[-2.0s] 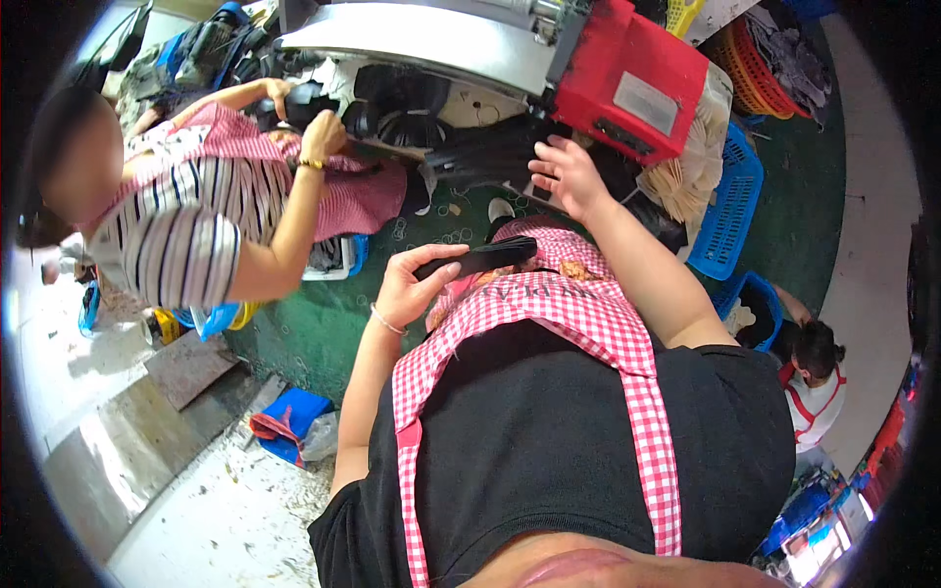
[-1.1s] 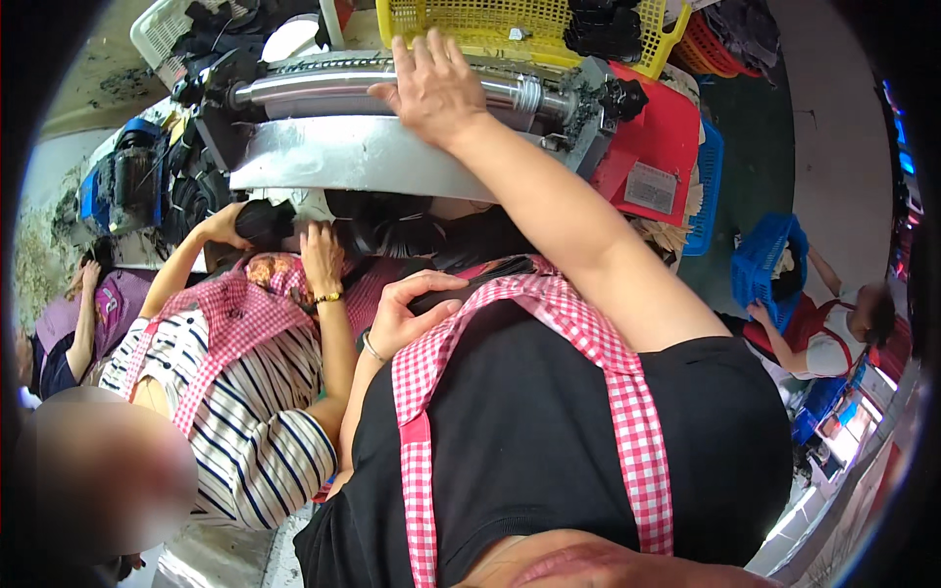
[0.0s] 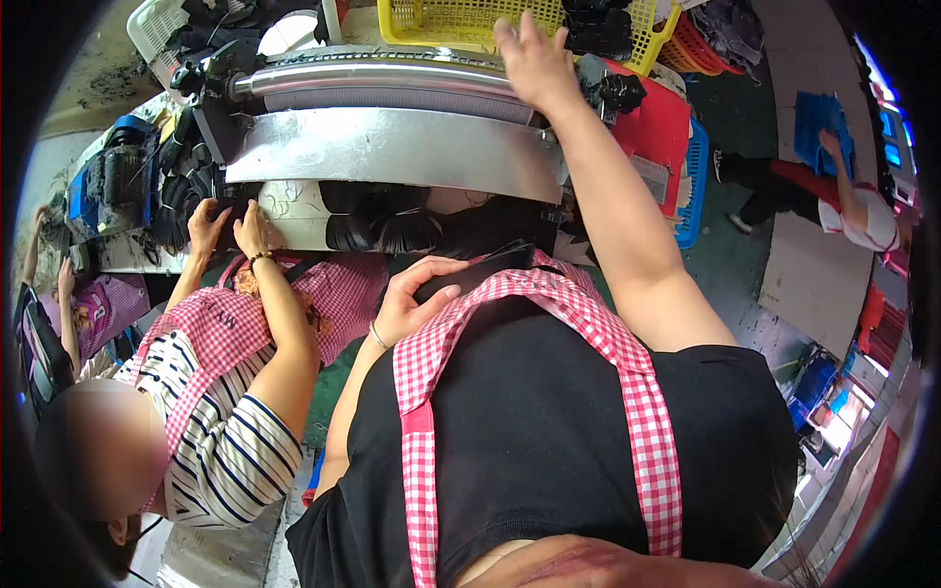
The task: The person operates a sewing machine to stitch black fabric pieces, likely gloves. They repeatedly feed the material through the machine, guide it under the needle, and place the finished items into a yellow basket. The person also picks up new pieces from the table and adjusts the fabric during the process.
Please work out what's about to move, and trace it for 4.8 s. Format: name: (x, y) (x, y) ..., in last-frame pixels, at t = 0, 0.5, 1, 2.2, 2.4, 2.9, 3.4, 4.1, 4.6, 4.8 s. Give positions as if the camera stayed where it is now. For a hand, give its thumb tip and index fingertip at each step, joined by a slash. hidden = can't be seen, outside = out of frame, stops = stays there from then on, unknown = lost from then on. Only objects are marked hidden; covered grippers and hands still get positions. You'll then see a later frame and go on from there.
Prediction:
bunch of black fabric strips: (478, 272) (461, 169) (459, 175) (450, 163) (447, 164) (447, 167) (449, 159) (445, 169) (450, 172) (447, 161)
left hand: (455, 292)/(460, 266) (431, 169)/(421, 166) (433, 165)/(427, 171) (419, 143)/(401, 154) (417, 151)/(403, 157) (414, 151)/(401, 158) (417, 142)/(401, 148) (419, 156)/(408, 155) (427, 165)/(414, 160) (421, 145)/(397, 150)
right hand: (494, 33)/(518, 8) (509, 19)/(498, 13) (464, 60)/(470, 71) (479, 59)/(466, 61) (480, 62)/(469, 63) (478, 68)/(472, 71) (470, 54)/(465, 66) (474, 60)/(465, 68) (475, 61)/(461, 64) (483, 66)/(469, 67)

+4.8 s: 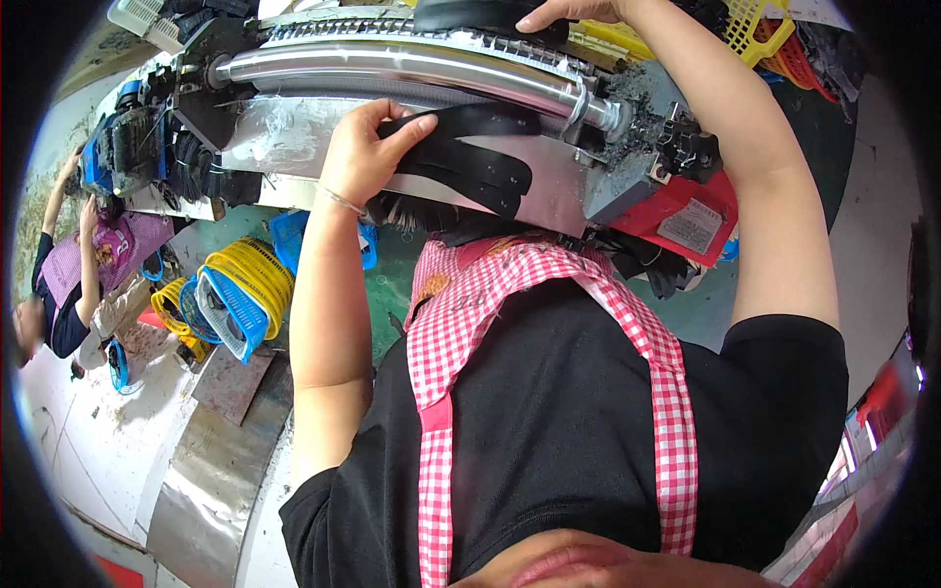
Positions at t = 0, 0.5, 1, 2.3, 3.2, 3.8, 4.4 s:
bunch of black fabric strips: (460, 154) (461, 156) (486, 13) (473, 73) hidden hidden hidden
bunch of black fabric strips: hidden hidden hidden hidden (534, 207) (513, 203) (534, 254)
left hand: (431, 133)/(406, 132) (431, 138)/(418, 136) (410, 123)/(397, 117) (257, 227)/(292, 112) (511, 204)/(502, 173) (497, 177)/(498, 157) (508, 257)/(506, 247)
right hand: (520, 36)/(505, 31) (521, 37)/(499, 26) (520, 18)/(498, 12) (349, 320)/(285, 235) (575, 229)/(579, 211) (549, 195)/(564, 191) (529, 286)/(541, 251)

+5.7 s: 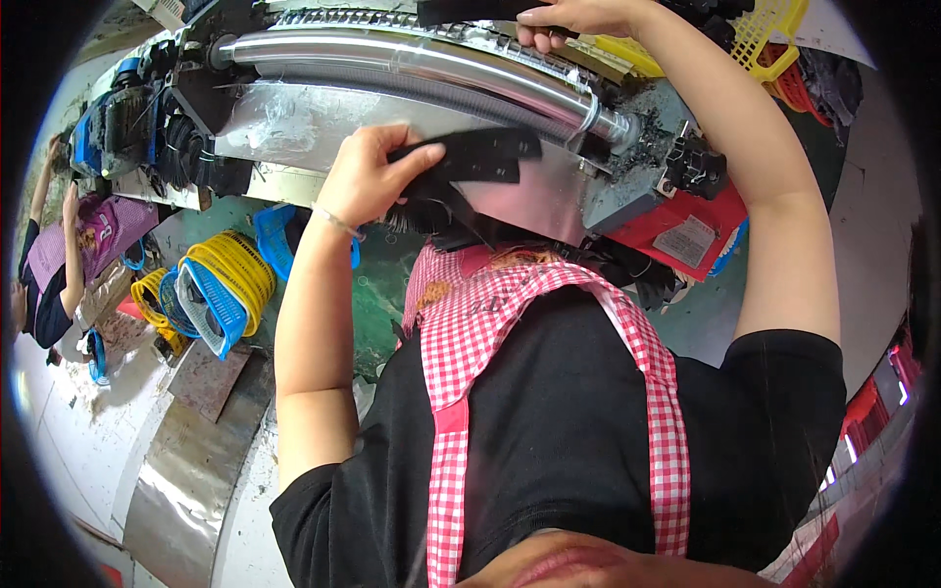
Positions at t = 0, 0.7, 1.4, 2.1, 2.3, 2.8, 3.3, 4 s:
bunch of black fabric strips: (468, 157) (467, 192) (507, 22) hidden hidden hidden hidden hidden
left hand: (439, 155)/(420, 165) (436, 167)/(423, 171) (382, 163)/(373, 157) (390, 238)/(389, 234) (434, 246)/(432, 240) (500, 203)/(513, 181) (508, 198)/(522, 175) (508, 244)/(540, 227)
right hand: (517, 24)/(515, 30) (517, 37)/(519, 39) (531, 38)/(528, 31) outside (697, 226)/(693, 221) (559, 222)/(555, 215) (553, 211)/(558, 217) (547, 202)/(548, 211)

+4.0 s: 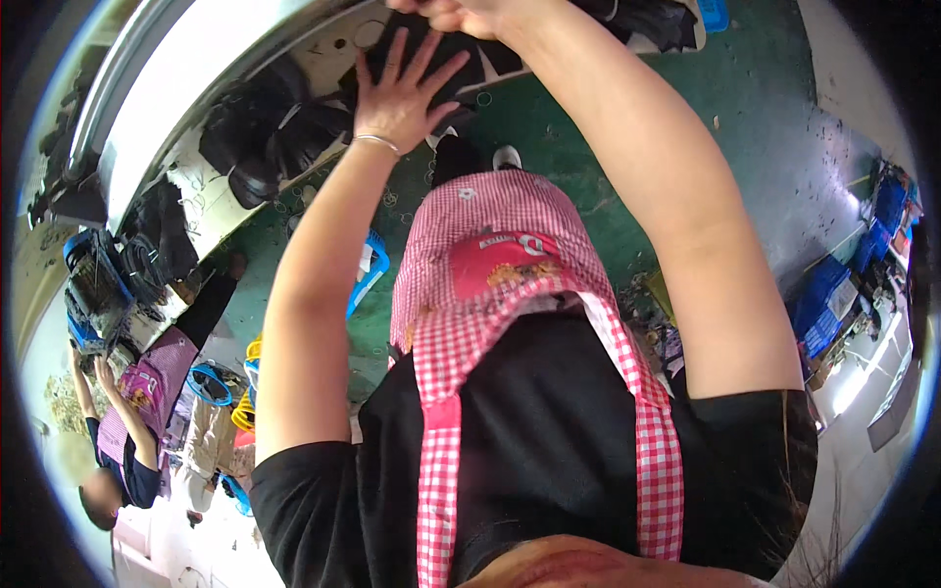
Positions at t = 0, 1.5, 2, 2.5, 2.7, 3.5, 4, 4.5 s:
single black fabric strip: hidden (459, 104) (415, 79) hidden hidden hidden (399, 193) (441, 106)
bunch of black fabric strips: (423, 62) hidden hidden hidden hidden hidden (433, 20) (436, 37)
right hand: outside (470, 98)/(469, 91) (430, 83)/(429, 75) (393, 62)/(388, 57) (395, 62)/(387, 57) (391, 82)/(390, 82) (415, 195)/(410, 184) (489, 91)/(487, 87)

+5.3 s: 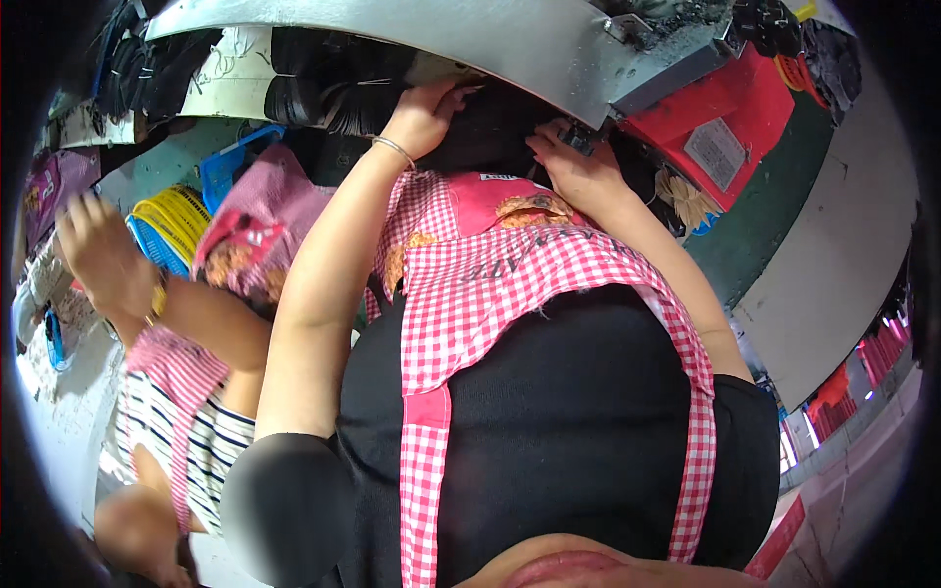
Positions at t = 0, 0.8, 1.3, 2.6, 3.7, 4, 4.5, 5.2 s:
bunch of black fabric strips: (488, 129) (411, 208) (398, 172) (477, 166) (476, 110) (393, 97) (404, 131) (438, 205)
left hand: (450, 96)/(467, 85) (408, 228)/(406, 215) (396, 192)/(410, 160) (461, 182)/(462, 182) (475, 122)/(472, 84) (376, 139)/(382, 129) (417, 129)/(436, 141) (448, 219)/(449, 205)
right hand: (540, 158)/(533, 144) (519, 104)/(503, 85) (509, 108)/(506, 93) (514, 160)/(507, 144) (528, 98)/(516, 74) (525, 131)/(512, 113) (508, 127)/(499, 109) (448, 213)/(424, 177)

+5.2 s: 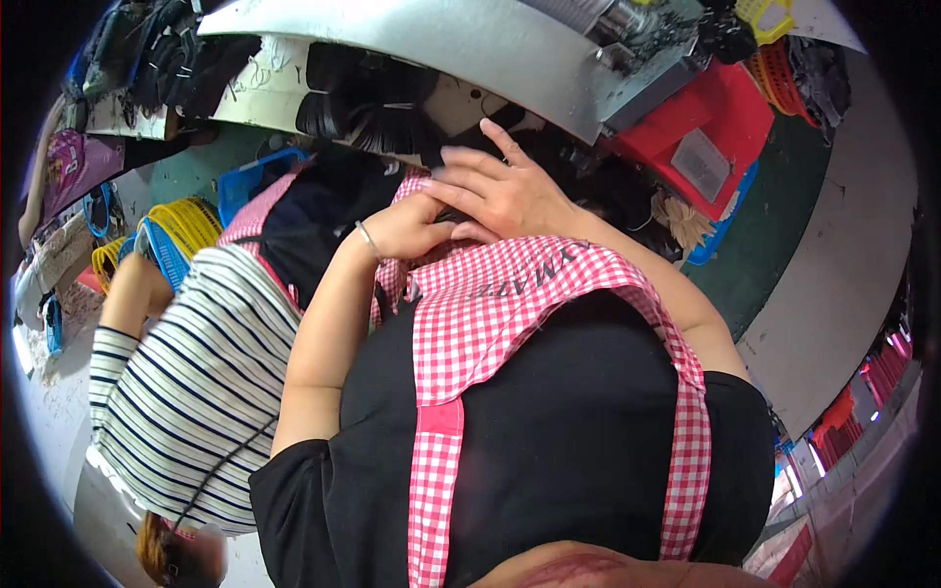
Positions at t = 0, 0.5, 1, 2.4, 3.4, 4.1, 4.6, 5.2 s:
bunch of black fabric strips: (453, 215) (451, 166) (452, 145) (387, 185) (457, 53) (452, 62) (455, 61) (456, 31)
left hand: (461, 229)/(462, 219) (398, 164)/(397, 136) (410, 149)/(413, 127) (344, 211)/(347, 193) (417, 31)/(399, 42) (415, 34)/(400, 33) (427, 27)/(406, 20) (429, 1)/(398, 14)
right hand: (462, 221)/(442, 186) (430, 107)/(423, 88) outside outside/(713, 6) outside outside outside outside

